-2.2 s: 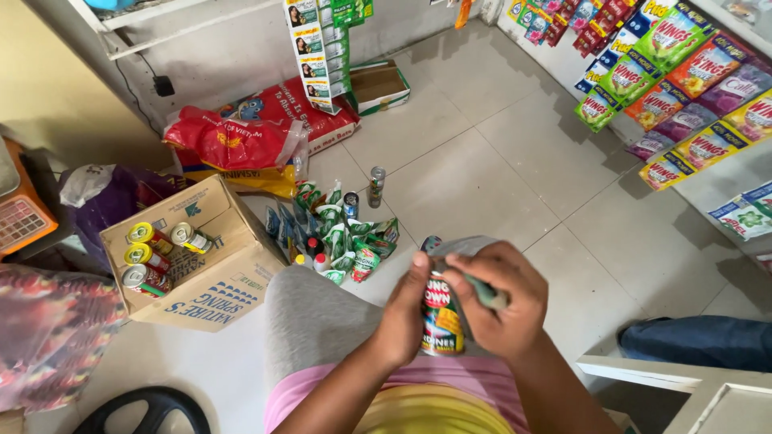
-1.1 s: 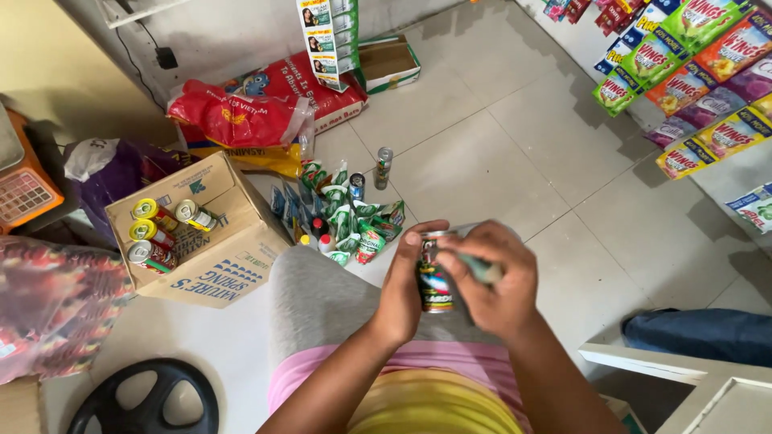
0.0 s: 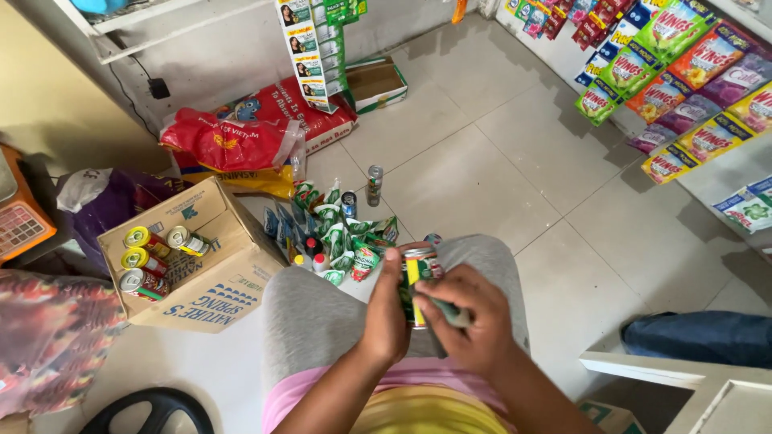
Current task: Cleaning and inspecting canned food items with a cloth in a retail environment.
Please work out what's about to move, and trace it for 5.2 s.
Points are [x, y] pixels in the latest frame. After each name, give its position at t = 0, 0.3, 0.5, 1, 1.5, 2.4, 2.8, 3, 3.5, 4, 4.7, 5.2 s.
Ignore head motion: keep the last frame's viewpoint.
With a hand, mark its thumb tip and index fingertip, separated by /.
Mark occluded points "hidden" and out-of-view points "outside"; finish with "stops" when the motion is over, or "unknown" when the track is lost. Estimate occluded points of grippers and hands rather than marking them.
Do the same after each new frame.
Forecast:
green sardine can with silver lid: [420, 285] [433, 307] [406, 284] [421, 308] [444, 310] [414, 284] [426, 295] [423, 311] [421, 302] [422, 313] [412, 337] [413, 284]
folded grey-green cloth: [449, 310] [477, 276] [438, 325] [455, 300] [478, 271] [475, 300] [463, 301] [456, 324] [465, 316] [463, 311] [446, 359] [475, 327]
left hand: [387, 252]/[427, 252] [418, 265]/[434, 261] [370, 244]/[411, 247] [399, 256]/[422, 260] [461, 307]/[448, 264] [434, 287]/[415, 249] [441, 304]/[432, 262] [437, 320]/[438, 277] [428, 321]/[430, 272] [423, 333]/[433, 279] [418, 361]/[438, 315] [429, 317]/[430, 265]
right hand: [418, 302]/[423, 286] [448, 262]/[457, 254] [405, 317]/[410, 299] [429, 295]/[437, 282] [454, 257]/[460, 246] [441, 289]/[452, 274] [438, 284]/[438, 273] [436, 316]/[432, 303] [456, 305]/[432, 285] [437, 295]/[434, 285] [424, 355]/[412, 329] [445, 322]/[437, 298]

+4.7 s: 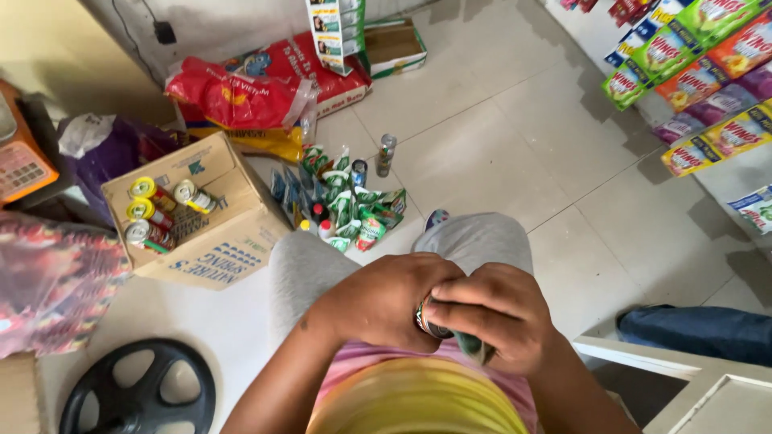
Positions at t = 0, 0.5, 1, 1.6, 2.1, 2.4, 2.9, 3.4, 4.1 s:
green sardine can with silver lid: [428, 315] [434, 261] [420, 197] [454, 127] outside outside outside outside outside
folded grey-green cloth: [468, 341] [502, 311] [473, 226] [489, 154] [669, 19] outside outside outside outside
left hand: [433, 339]/[458, 295] [448, 296]/[456, 242] [404, 176]/[414, 182] [443, 112]/[455, 123] outside outside outside outside outside
right hand: [444, 335]/[434, 308] [468, 302]/[463, 277] [457, 212]/[468, 204] [473, 154]/[478, 136] [657, 15]/outside outside outside outside outside

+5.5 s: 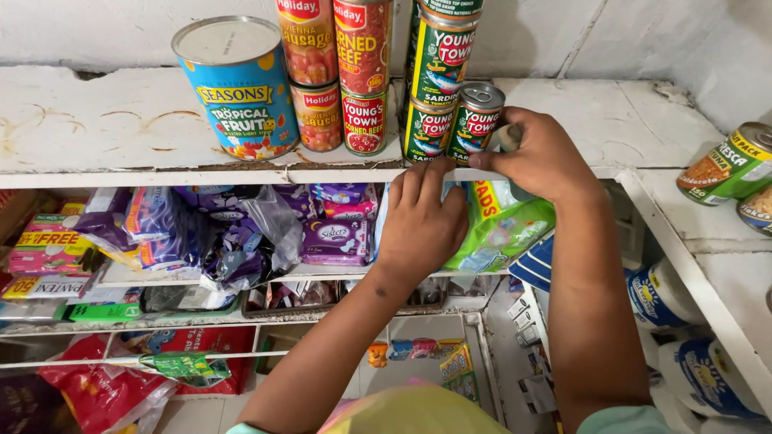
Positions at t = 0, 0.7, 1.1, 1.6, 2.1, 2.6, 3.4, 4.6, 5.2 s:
folded grey-green cloth: [508, 137] [543, 188] [324, 385] outside outside outside outside outside outside
left hand: [459, 210]/[452, 197] [419, 289]/[412, 270] [339, 392]/[321, 397] outside outside outside outside outside outside
right hand: [471, 164]/[480, 130] [536, 139]/[552, 134] [305, 367]/[301, 356] outside outside outside outside outside outside

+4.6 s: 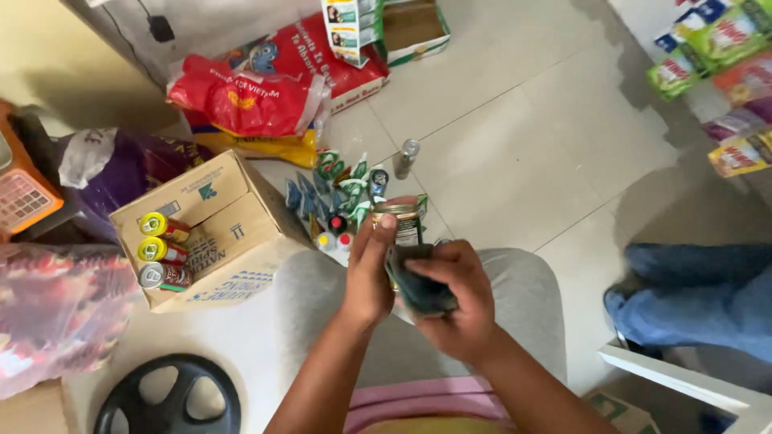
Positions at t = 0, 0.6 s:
green sardine can with gold lid: [399, 236] [428, 299]
folded grey-green cloth: [419, 282] [438, 425]
left hand: [393, 224]/[414, 208] [401, 313]/[429, 281]
right hand: [409, 300]/[423, 265] outside/[437, 413]

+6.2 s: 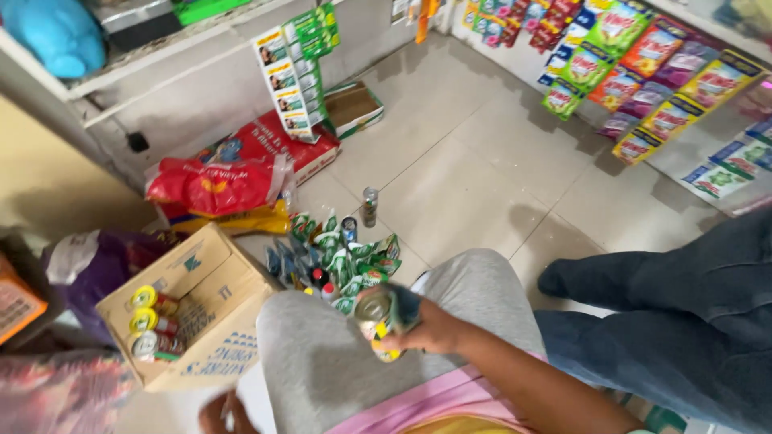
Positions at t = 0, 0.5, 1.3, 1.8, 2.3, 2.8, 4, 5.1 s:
green sardine can with gold lid: [380, 325] [408, 276] [407, 261] [432, 275] [433, 263] [423, 256] [426, 264] [419, 264]
folded grey-green cloth: [403, 307] [439, 273] [435, 316] [471, 262] [467, 273] [456, 285] [472, 268] [451, 287]
left hand: [240, 380]/[235, 373] [414, 270]/[410, 240] [379, 247]/[403, 218] [417, 254]/[416, 220] [418, 255]/[431, 230] [391, 249]/[406, 217] [400, 242]/[422, 228] [416, 254]/[413, 235]
right hand: [382, 350]/[360, 307] [419, 306]/[429, 241] [433, 342]/[436, 310] [455, 270]/[463, 253] [453, 291]/[451, 259] [444, 300]/[445, 268] [474, 276]/[473, 257] [435, 313]/[463, 272]

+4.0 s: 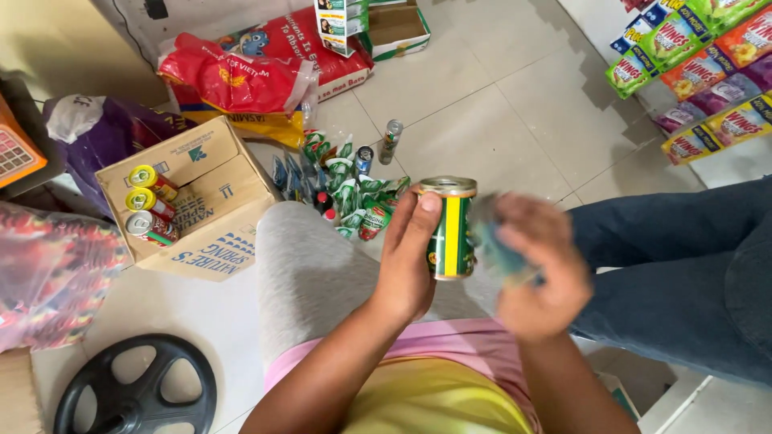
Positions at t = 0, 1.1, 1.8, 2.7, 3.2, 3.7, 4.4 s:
green sardine can with gold lid: [446, 229] [437, 227] [447, 240] [446, 250] [450, 254] [433, 245] [451, 242]
folded grey-green cloth: [499, 245] [468, 260] [512, 225] [495, 234] [501, 240] [466, 263] [472, 236]
left hand: [425, 198]/[450, 189] [438, 215]/[438, 195] [430, 206]/[452, 196] [442, 229]/[454, 210] [429, 214]/[458, 217] [409, 207]/[438, 195] [432, 213]/[456, 195]
right hand: [498, 254]/[504, 233] [443, 283]/[485, 248] [501, 235]/[533, 196] [486, 243]/[487, 216] [484, 246]/[499, 214] [478, 289]/[471, 247] [480, 218]/[501, 205]

